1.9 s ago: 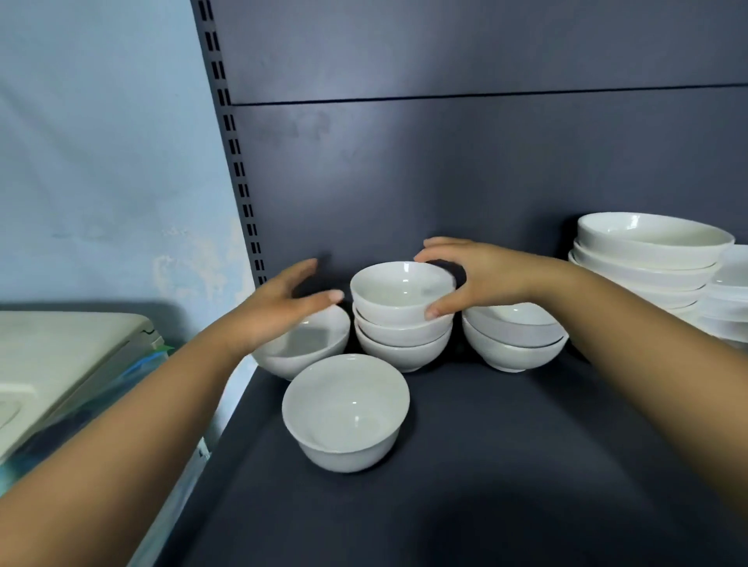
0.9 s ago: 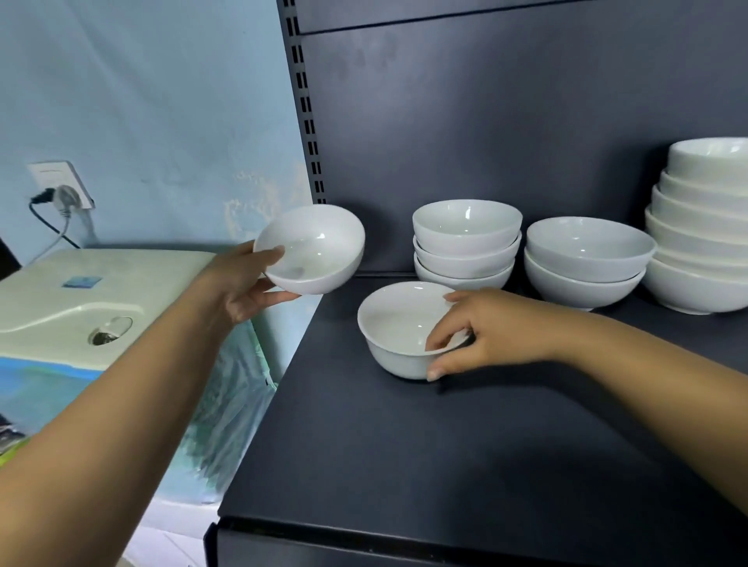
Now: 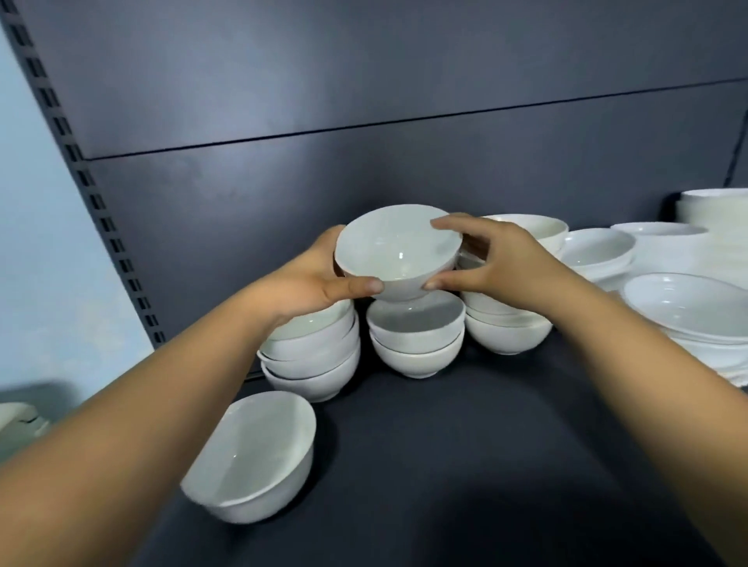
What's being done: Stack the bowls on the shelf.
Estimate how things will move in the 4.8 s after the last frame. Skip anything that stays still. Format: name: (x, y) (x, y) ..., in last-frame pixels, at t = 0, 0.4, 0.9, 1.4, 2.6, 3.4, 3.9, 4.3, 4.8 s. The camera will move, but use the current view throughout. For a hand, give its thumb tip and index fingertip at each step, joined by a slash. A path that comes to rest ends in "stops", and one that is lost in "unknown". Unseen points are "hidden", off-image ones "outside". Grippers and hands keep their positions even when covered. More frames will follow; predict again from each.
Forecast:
white round bowl: (399, 249) (413, 285) (414, 298) stops
white flared-rim bowl: (250, 456) (250, 456) (250, 456) (250, 456) (273, 461) outside outside outside outside
left hand: (409, 293)/(393, 236) (388, 316)/(403, 281) (382, 336)/(407, 302) (383, 324)/(392, 305) (261, 487)/(278, 427) unknown
right hand: (419, 287)/(420, 221) (421, 310)/(442, 256) (411, 326)/(449, 269) (411, 323)/(446, 279) (306, 492)/(313, 443) outside outside outside outside

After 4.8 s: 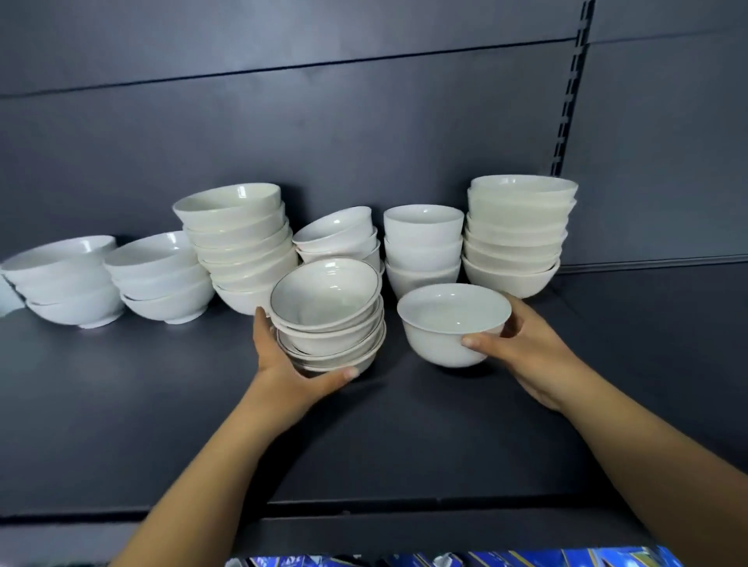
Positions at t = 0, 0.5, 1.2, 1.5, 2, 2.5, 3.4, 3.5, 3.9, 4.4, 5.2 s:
white flared-rim bowl: (453, 323) (467, 324) (451, 342) (447, 345) (408, 318) (414, 316) (419, 315) (419, 316) (416, 316) (392, 198) (326, 215)
stack of dark-rimmed shallow bowls: (327, 318) (327, 320) (216, 325) (202, 329) (199, 316) stops
small white bowl: (333, 227) (333, 227) (333, 227) (333, 227) (352, 223) (344, 223) (349, 225) (349, 223) (348, 229) (330, 238) (330, 238)
left hand: (364, 371)/(267, 298) (359, 372)/(312, 306) (263, 354)/(195, 313) (236, 346)/(166, 314) (355, 220)/(339, 209) (356, 216)/(357, 214) (350, 228)/(349, 239) (349, 233)/(347, 251) (343, 238)/(350, 235) (332, 271)/(342, 281) (350, 312)/(321, 280)
right hand: (448, 346)/(465, 292) (489, 301)/(476, 306) (451, 341)/(469, 305) (443, 356)/(468, 303) (404, 339)/(421, 289) (416, 340)/(428, 287) (419, 342)/(427, 285) (420, 343)/(430, 275) (421, 344)/(437, 331) (396, 203)/(393, 189) (316, 217)/(323, 222)

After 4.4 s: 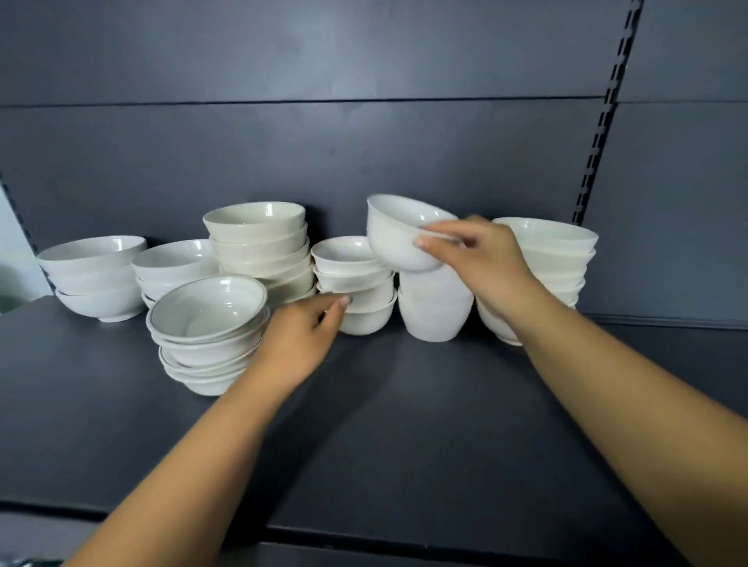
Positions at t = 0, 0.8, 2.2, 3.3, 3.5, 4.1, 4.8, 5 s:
white flared-rim bowl: (409, 233) (345, 240) stops
stack of dark-rimmed shallow bowls: (209, 333) (209, 333) (209, 333) (167, 342) (167, 349) (147, 354) (152, 354) (163, 353)
left hand: (343, 296)/(352, 306) (357, 338)/(332, 302) (322, 458)/(320, 429) (199, 380)/(203, 329) (200, 386)/(186, 347) (165, 354)/(191, 309) (150, 359)/(202, 313) (164, 349)/(208, 310)
right hand: (412, 238)/(411, 224) (335, 241)/(342, 247) (424, 449)/(420, 431) (189, 379)/(245, 315) (204, 381)/(242, 327) (187, 351)/(237, 311) (207, 360)/(245, 308) (209, 358)/(250, 310)

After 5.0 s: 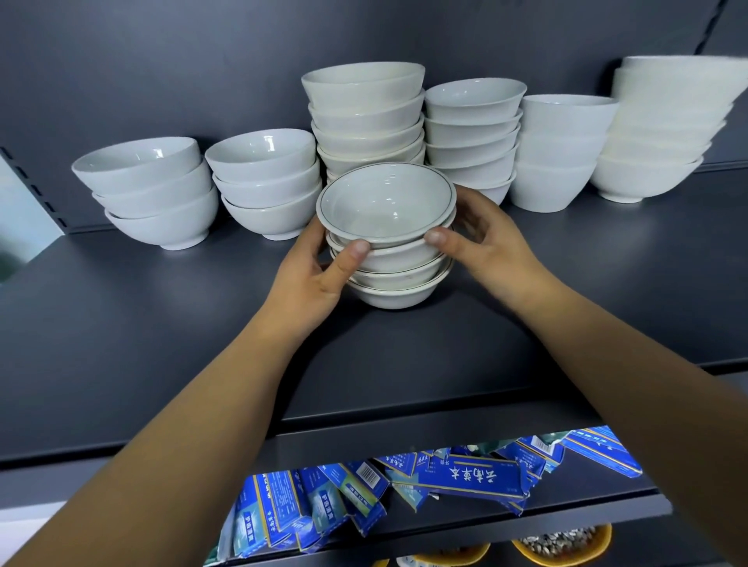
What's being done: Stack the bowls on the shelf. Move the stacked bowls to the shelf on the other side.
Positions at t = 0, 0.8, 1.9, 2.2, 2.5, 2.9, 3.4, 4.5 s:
stack of dark-rimmed shallow bowls: (388, 234) (390, 234) (388, 244) (478, 277) outside hidden hidden hidden
left hand: (364, 236)/(355, 197) (366, 240)/(358, 200) (410, 309)/(348, 209) (490, 380)/(455, 227) outside unknown
right hand: (425, 236)/(425, 183) (428, 211)/(423, 170) (406, 234)/(426, 194) (503, 280)/(505, 229) outside unknown

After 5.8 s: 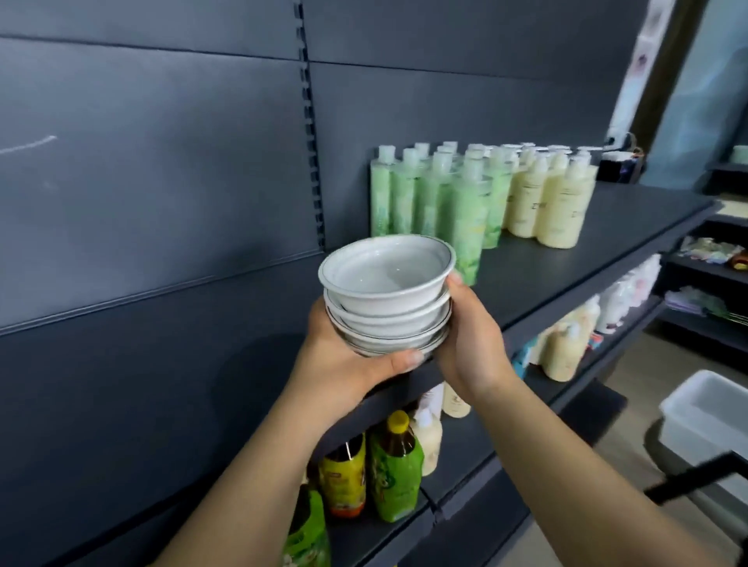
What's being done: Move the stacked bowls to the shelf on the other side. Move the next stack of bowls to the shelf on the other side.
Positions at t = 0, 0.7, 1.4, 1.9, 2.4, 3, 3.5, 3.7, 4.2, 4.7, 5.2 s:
stack of dark-rimmed shallow bowls: (388, 295) (327, 270) (302, 234) (301, 234) (302, 234) (298, 238) stops
left hand: (426, 360)/(397, 284) (371, 298)/(313, 263) (320, 259)/(302, 229) (320, 254)/(289, 229) (323, 253)/(286, 223) (291, 268)/(268, 263) unknown
right hand: (437, 270)/(406, 260) (356, 244)/(332, 242) (315, 231)/(308, 212) (320, 231)/(308, 213) (318, 229)/(313, 209) (332, 244)/(329, 239) outside unknown

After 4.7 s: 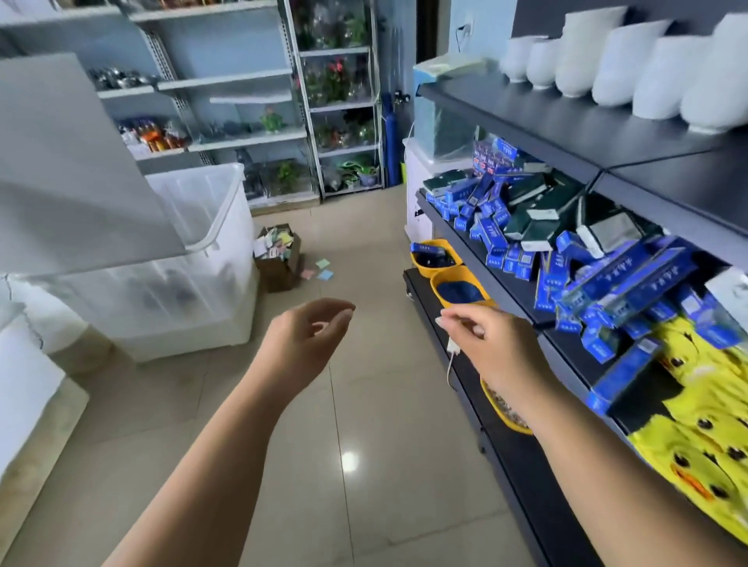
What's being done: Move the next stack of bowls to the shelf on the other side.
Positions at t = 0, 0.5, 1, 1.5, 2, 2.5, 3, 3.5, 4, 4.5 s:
tall stack of cream bowls: (720, 74) (720, 74) (720, 74) (744, 71) outside (738, 76) (662, 76) (651, 75) (656, 63) (648, 215)
left hand: (350, 309)/(357, 309) (410, 134)/(418, 137) (548, 97)/(555, 101) (606, 113)/(612, 119) (607, 117)/(606, 130) (608, 111)/(610, 113) (610, 80)/(656, 69) (612, 80)/(663, 79) (609, 73)/(688, 73) (581, 229)/outside
right hand: (440, 317)/(440, 311) (464, 147)/(468, 147) (606, 99)/(617, 102) (696, 95)/outside (697, 103)/outside (684, 110)/outside (622, 115)/(687, 91) (617, 80)/(690, 81) (618, 70)/(711, 75) (594, 229)/outside

